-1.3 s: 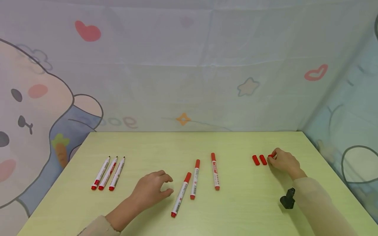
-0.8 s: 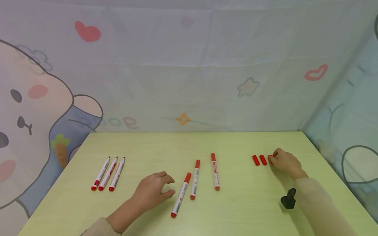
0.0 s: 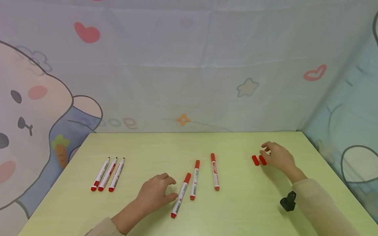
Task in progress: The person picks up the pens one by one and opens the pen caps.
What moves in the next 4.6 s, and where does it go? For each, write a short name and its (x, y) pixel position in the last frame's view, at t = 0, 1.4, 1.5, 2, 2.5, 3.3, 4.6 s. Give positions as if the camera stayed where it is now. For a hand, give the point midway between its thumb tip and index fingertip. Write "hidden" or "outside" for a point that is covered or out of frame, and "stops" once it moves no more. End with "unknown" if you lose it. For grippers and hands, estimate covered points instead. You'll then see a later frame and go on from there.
white and red marker: (181, 195) (181, 194) (180, 193) (176, 190) (169, 184) (175, 173) (191, 173)
red marker cap: (188, 178) (188, 178) (189, 178) (187, 177) (184, 172) (191, 167) (209, 172)
left hand: (175, 185) (179, 194) (178, 192) (173, 189) (168, 181) (169, 171) (184, 172)

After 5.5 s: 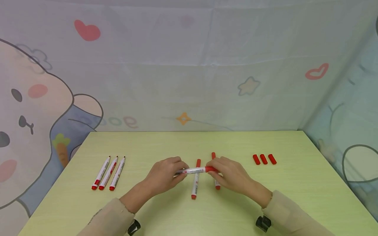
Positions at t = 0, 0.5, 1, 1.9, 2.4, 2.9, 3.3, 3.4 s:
white and red marker: (193, 170) (194, 169) (182, 168) (172, 163) (164, 162) (152, 161) (146, 160) (144, 160)
red marker cap: (211, 169) (212, 167) (223, 161) stops
left hand: (186, 170) (187, 168) (178, 166) (169, 162) (161, 162) (152, 160) (146, 160) (145, 160)
right hand: (205, 169) (205, 167) (215, 162) (217, 160) stops

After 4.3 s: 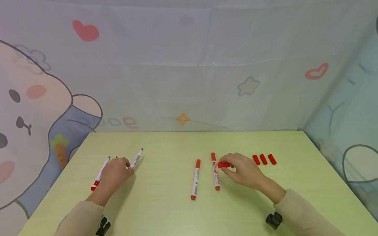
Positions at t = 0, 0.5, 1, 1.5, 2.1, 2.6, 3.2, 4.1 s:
red marker cap: hidden (225, 165) (225, 165) (225, 166) (225, 166) (225, 166) (231, 162) (247, 153)

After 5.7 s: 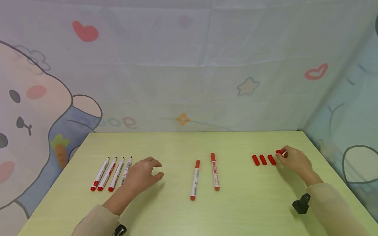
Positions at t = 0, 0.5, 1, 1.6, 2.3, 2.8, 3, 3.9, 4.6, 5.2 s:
left hand: (163, 168) (165, 168) (171, 170) (174, 172) (180, 172) (185, 172) (187, 172) (193, 177) (192, 177) (189, 175)
right hand: (272, 153) (274, 157) (273, 157) (274, 156) (269, 151) (260, 150) (255, 151) (233, 156) (224, 161) (223, 162)

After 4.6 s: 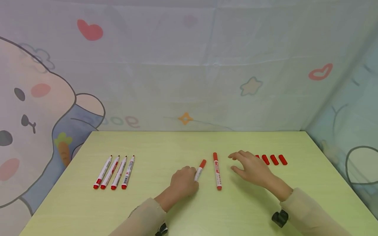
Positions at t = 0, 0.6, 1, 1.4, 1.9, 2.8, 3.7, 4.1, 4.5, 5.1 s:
white and red marker: (196, 178) (194, 178) (191, 175) (190, 173) (189, 172) (194, 175) (195, 174) stops
red marker cap: (203, 164) (205, 166) (204, 165) (205, 165) (205, 166) (212, 173) (214, 172) stops
left hand: (194, 176) (191, 174) (189, 171) (187, 170) (185, 169) (189, 172) stops
right hand: (227, 160) (225, 161) (225, 161) (223, 162) (217, 165) (206, 170) stops

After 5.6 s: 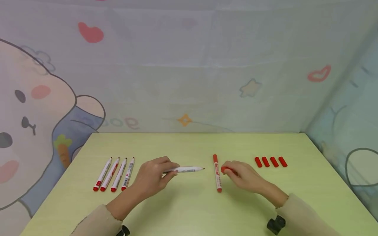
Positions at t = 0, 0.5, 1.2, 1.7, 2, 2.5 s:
white and red marker: (182, 170) (176, 169) (170, 166) (163, 163) (158, 162) (152, 162)
red marker cap: (227, 170) (233, 163) (232, 162) (232, 162) (233, 162) hidden
left hand: (180, 169) (173, 167) (166, 164) (160, 163) (157, 162) (152, 162)
right hand: (218, 170) (225, 163) stops

